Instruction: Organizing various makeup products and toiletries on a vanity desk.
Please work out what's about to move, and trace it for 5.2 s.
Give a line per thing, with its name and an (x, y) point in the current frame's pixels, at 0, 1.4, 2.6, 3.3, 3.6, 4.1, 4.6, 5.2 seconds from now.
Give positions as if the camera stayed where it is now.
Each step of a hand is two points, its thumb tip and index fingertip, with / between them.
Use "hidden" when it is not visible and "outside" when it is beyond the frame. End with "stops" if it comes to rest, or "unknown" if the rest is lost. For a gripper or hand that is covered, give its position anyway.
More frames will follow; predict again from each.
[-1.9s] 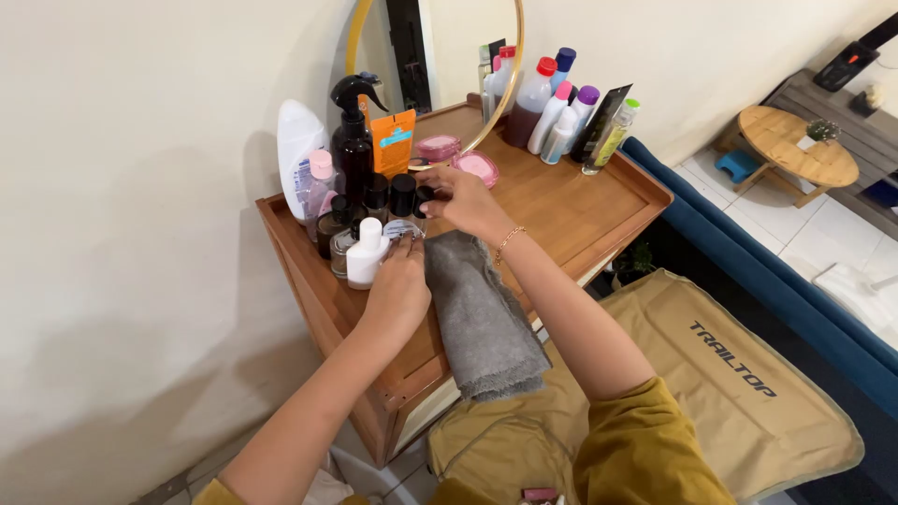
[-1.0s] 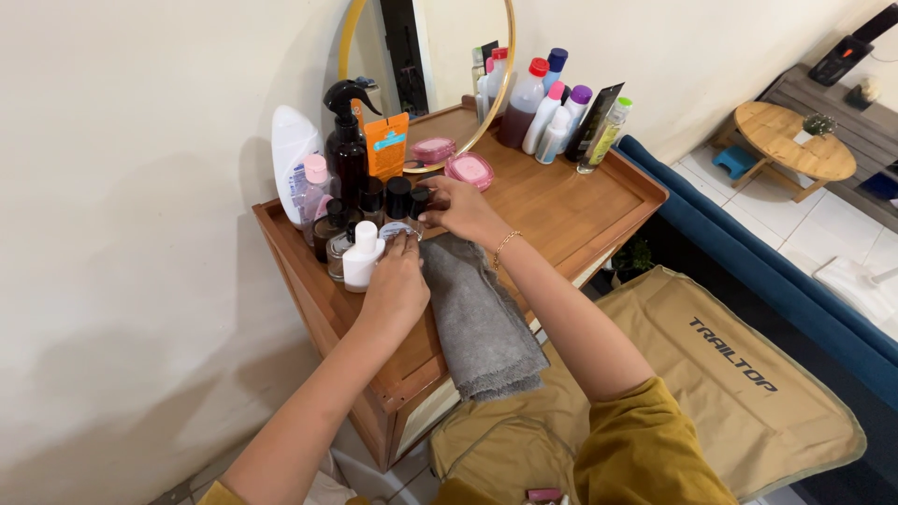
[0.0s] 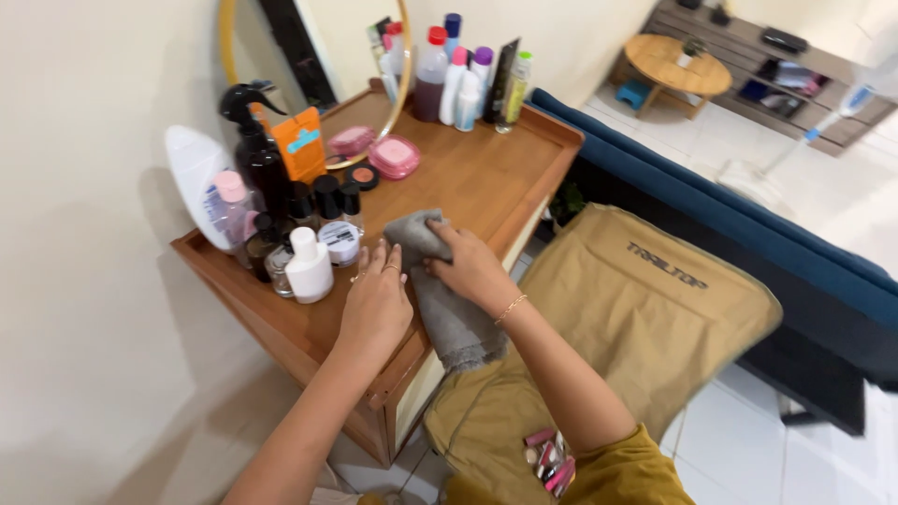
gray cleaning cloth: (446, 297) (649, 447) (617, 442) (640, 413) (653, 403) (674, 397) (661, 401) (665, 394)
dark red rectangular cosmetic box: (539, 438) (539, 438) (554, 417) (593, 398) (597, 380) (604, 349) (594, 352) (590, 332)
left hand: (401, 277)/(395, 249) (562, 417)/(561, 403) (579, 416)/(576, 407) (621, 404)/(616, 385) (618, 387)/(622, 379) (613, 360)/(616, 348) (619, 360)/(626, 340) (612, 353)/(613, 335)
right hand: (429, 266)/(432, 219) (662, 429)/(672, 404) (639, 427)/(652, 419) (666, 389)/(664, 381) (712, 386)/(678, 368) (683, 380)/(689, 328) (664, 376)/(668, 344) (672, 364)/(677, 328)

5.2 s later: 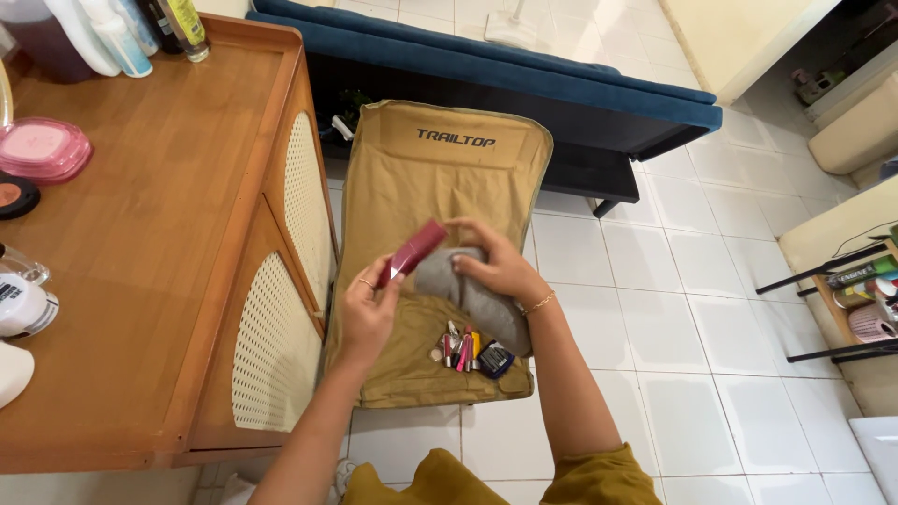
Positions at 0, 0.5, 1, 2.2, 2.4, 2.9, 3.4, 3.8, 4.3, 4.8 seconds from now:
gray cleaning cloth: (470, 290) (429, 281) (431, 285) (421, 295) (442, 278) (419, 297) (405, 298) (436, 289) (403, 283) (379, 267)
dark red rectangular cosmetic box: (413, 252) hidden hidden (409, 257) (414, 268) (402, 261) (368, 251) (355, 250) (347, 253) (316, 231)
left hand: (400, 279)/(396, 259) (411, 283)/(413, 269) (409, 283)/(413, 266) (400, 279)/(412, 274) (399, 281)/(414, 279) (397, 271)/(406, 264) (371, 257)/(377, 253) (355, 263)/(346, 239) (344, 270)/(330, 249) (313, 256)/(289, 229)
right hand: (457, 261)/(449, 222) (431, 253)/(448, 208) (423, 262)/(443, 207) (418, 266)/(434, 216) (453, 229)/(454, 217) (424, 264)/(435, 227) (417, 268)/(427, 235) (442, 215)/(418, 236) (364, 245)/(359, 238) (332, 221)/(313, 189)

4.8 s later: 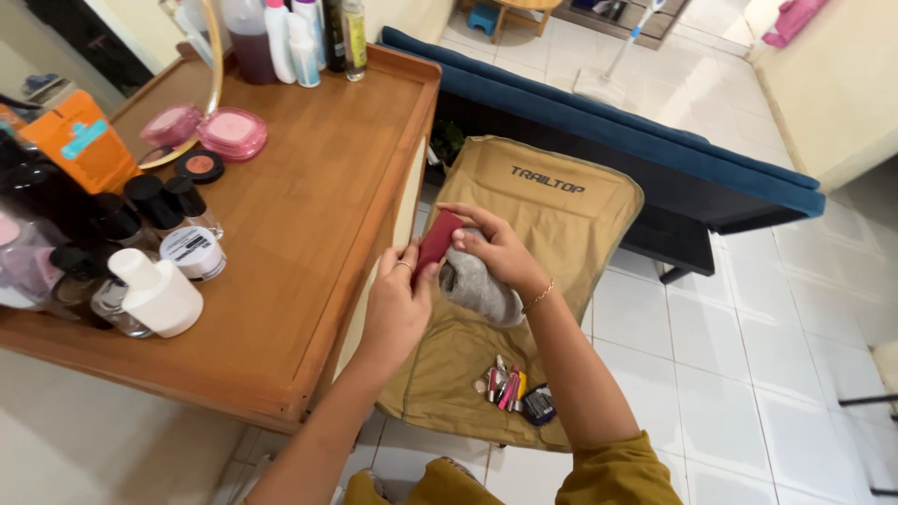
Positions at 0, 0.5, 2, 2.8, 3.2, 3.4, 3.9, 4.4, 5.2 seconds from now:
gray cleaning cloth: (477, 288) (368, 208) (315, 208) stops
dark red rectangular cosmetic box: (436, 244) (237, 200) (229, 135) (244, 148) (250, 148) (253, 147) (281, 137) (260, 115) (230, 110)
left hand: (433, 265)/(417, 238) (276, 234)/(246, 211) (267, 202)/(235, 186) (271, 204)/(239, 185) (273, 207)/(241, 182) (273, 207)/(241, 182) (265, 188)/(235, 158) (265, 186)/(239, 150) (264, 186)/(239, 150)
right hand: (454, 239)/(441, 208) (319, 180)/(313, 161) (266, 120)/(263, 120) (276, 138)/(278, 139) (283, 138)/(283, 139) (295, 138)/(274, 127) (328, 143)/(313, 132) (301, 144)/(306, 129) (277, 150)/(273, 131)

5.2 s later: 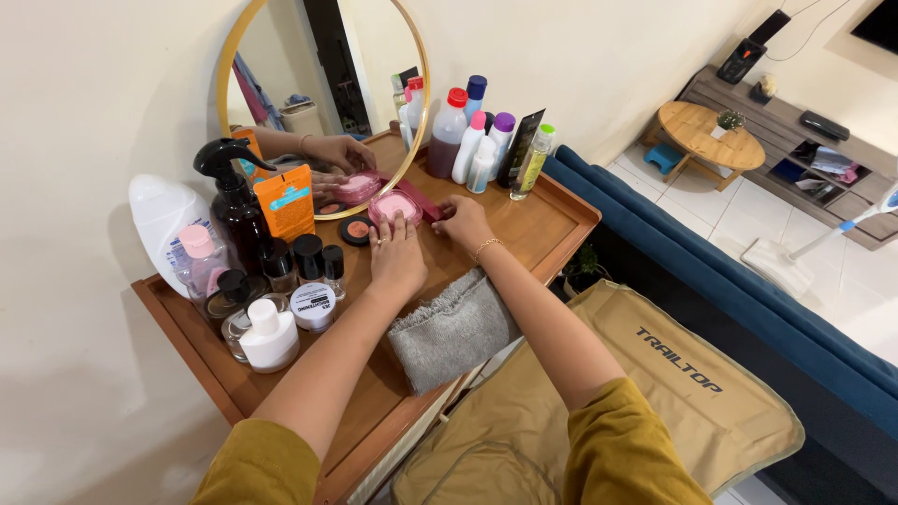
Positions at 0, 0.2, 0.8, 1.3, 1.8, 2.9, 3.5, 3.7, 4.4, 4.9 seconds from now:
gray cleaning cloth: (452, 331) (452, 331) (452, 331) (463, 341) (479, 407) outside outside outside outside outside
dark red rectangular cosmetic box: (420, 202) (421, 201) (435, 182) stops
left hand: (412, 256)/(406, 218) (414, 257)/(407, 218) (418, 256)/(406, 224) (449, 295)/(417, 319) (471, 336)/(461, 326) (564, 452)/(558, 447) (518, 493)/(520, 461) (511, 503)/(515, 473) outside/(540, 484) (551, 498)/(544, 485)
right hand: (435, 226)/(439, 208) (437, 226)/(439, 207) (458, 221)/(451, 208) (466, 313)/(450, 282) (505, 347)/(491, 308) outside/(638, 498) outside outside outside outside

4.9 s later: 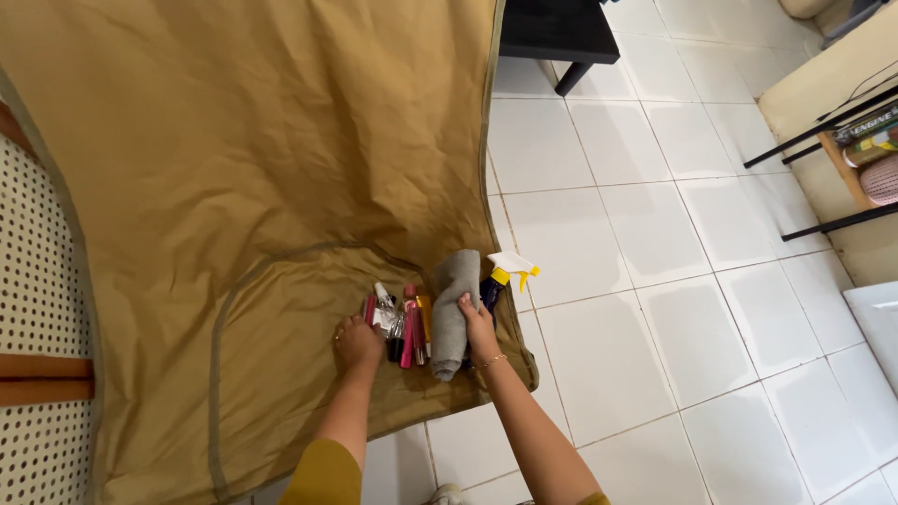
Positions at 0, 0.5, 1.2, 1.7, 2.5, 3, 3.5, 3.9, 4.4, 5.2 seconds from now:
gray cleaning cloth: (452, 314) (468, 307) (464, 313) (436, 319) (396, 268) (340, 238) (262, 184) (152, 194) outside hidden
pink lip gloss tubes with silver caps: (411, 325) (414, 313) (417, 293) (406, 315) (216, 288) (265, 266) (77, 267) (30, 230) outside hidden
left hand: (380, 326)/(365, 320) (424, 337)/(408, 320) (424, 310)/(413, 291) (409, 343)/(405, 304) (137, 242)/(168, 252) (262, 305)/(223, 191) (129, 383)/(20, 212) (38, 357)/outside outside unknown
right hand: (463, 295)/(455, 295) (484, 287)/(469, 289) (482, 291)/(467, 288) (434, 279)/(429, 262) (400, 200)/(376, 183) (305, 113)/(311, 103) (208, 33)/(229, 47) (44, 121)/(54, 60) outside unknown

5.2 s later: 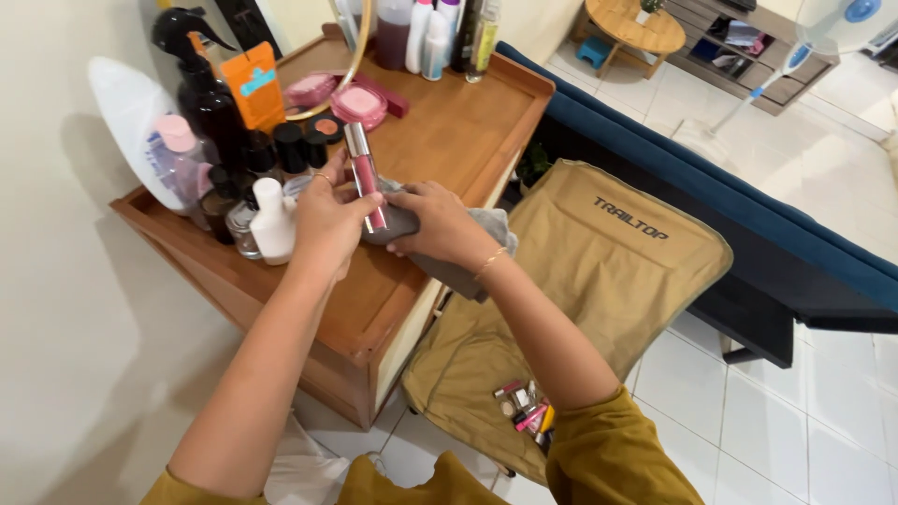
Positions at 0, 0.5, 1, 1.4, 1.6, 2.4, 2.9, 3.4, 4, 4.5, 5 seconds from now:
gray cleaning cloth: (446, 252) (431, 244) (431, 244) (431, 244) (431, 244) (431, 244) (431, 244) (431, 244) (446, 264) (534, 263) (617, 366)
pink lip gloss tubes with silver caps: (365, 177) (389, 136) (393, 90) (382, 96) (382, 96) (387, 100) (385, 99) (391, 101) (391, 101) (391, 101) hidden
left hand: (378, 198)/(350, 145) (409, 152)/(364, 113) (396, 160)/(376, 122) (387, 149)/(370, 121) (385, 150)/(368, 123) (383, 154)/(366, 124) (380, 155)/(364, 125) (384, 159)/(371, 116) (390, 163)/(391, 138) (486, 237)/(473, 198) (542, 344)/(540, 323)
right hand: (395, 250)/(385, 194) (411, 170)/(404, 147) (412, 107)/(410, 92) (401, 112)/(401, 98) (401, 110)/(399, 99) (412, 119)/(407, 104) (410, 120)/(405, 105) (407, 143)/(403, 136) (389, 264)/(391, 195) (520, 249)/(540, 218) (618, 341)/(625, 331)

